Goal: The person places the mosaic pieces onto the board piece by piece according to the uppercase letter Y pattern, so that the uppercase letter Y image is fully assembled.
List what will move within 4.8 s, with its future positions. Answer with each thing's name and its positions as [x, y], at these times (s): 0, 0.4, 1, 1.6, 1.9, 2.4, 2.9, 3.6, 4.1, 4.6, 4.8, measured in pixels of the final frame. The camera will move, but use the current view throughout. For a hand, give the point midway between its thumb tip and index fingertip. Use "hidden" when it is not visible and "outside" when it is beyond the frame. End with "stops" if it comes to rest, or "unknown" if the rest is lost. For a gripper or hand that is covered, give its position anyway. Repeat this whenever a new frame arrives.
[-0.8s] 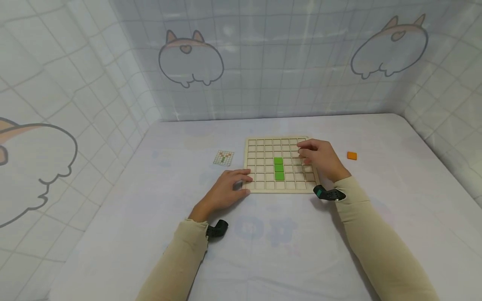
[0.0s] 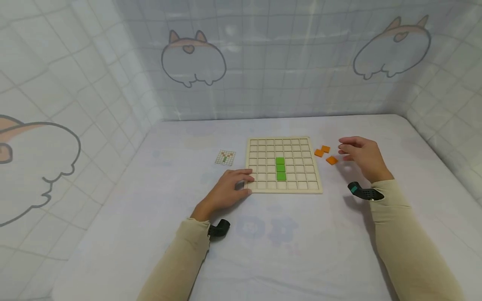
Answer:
orange square mosaic tile: [354, 156] [354, 156] [354, 156] [352, 155] [352, 155] [353, 155] [354, 148] [344, 145] [334, 147] [313, 146] [305, 144]
right hand: [335, 142] [353, 144] [356, 148] [351, 155] [351, 156] [352, 155] [351, 147] [342, 143] [328, 146] [309, 144] [300, 143]

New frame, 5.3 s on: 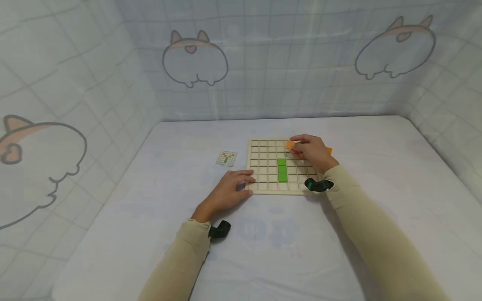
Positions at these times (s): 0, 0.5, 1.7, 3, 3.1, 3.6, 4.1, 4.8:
orange square mosaic tile: [291, 145] [281, 146] [275, 154] stops
right hand: [286, 142] [276, 144] [269, 151] [271, 148] [275, 146] [277, 148] [271, 154] [311, 150]

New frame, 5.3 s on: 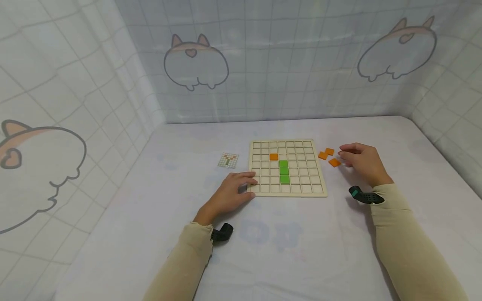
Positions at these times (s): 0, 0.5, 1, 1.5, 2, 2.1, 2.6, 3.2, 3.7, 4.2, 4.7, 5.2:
orange square mosaic tile: [334, 162] [334, 162] [333, 163] [335, 161] [334, 156] [334, 154] [326, 151] [318, 155] [303, 151] [282, 146] [273, 144] [267, 148]
right hand: [335, 151] [331, 159] [328, 162] [330, 162] [330, 154] [330, 153] [321, 151] [313, 155] [298, 150] [278, 144] [268, 142] [261, 146]

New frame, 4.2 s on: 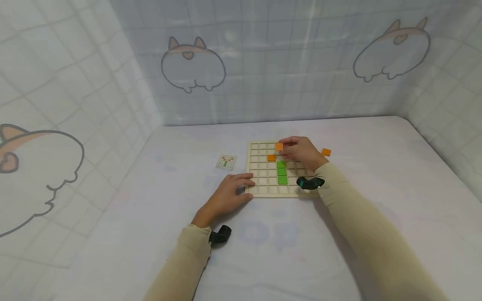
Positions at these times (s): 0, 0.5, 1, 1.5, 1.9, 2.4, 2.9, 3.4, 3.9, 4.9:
orange square mosaic tile: [279, 147] [270, 145] [264, 149] [263, 150] stops
right hand: [275, 145] [265, 144] [259, 148] [259, 148] [259, 149] [258, 149] [258, 150] [272, 140] [308, 139] [327, 147]

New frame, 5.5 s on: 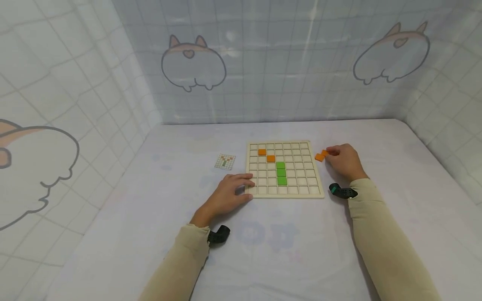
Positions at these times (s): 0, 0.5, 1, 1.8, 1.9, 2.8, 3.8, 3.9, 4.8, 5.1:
orange square mosaic tile: [325, 153] [327, 152] [324, 145] [319, 147] [318, 147] [312, 147] [294, 152] [293, 153] [291, 156] [291, 157]
right hand: [323, 154] [325, 152] [322, 144] [316, 145] [315, 145] [308, 146] [289, 151] [289, 151] [288, 155] [288, 156]

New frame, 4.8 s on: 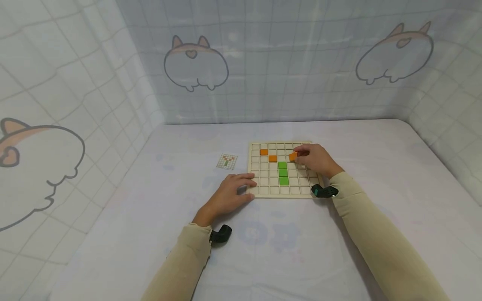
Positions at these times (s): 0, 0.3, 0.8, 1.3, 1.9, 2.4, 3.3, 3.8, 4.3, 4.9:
right hand: [289, 155] [289, 156] [289, 156] [288, 156] [286, 157] [287, 156] [322, 151] [318, 157] stops

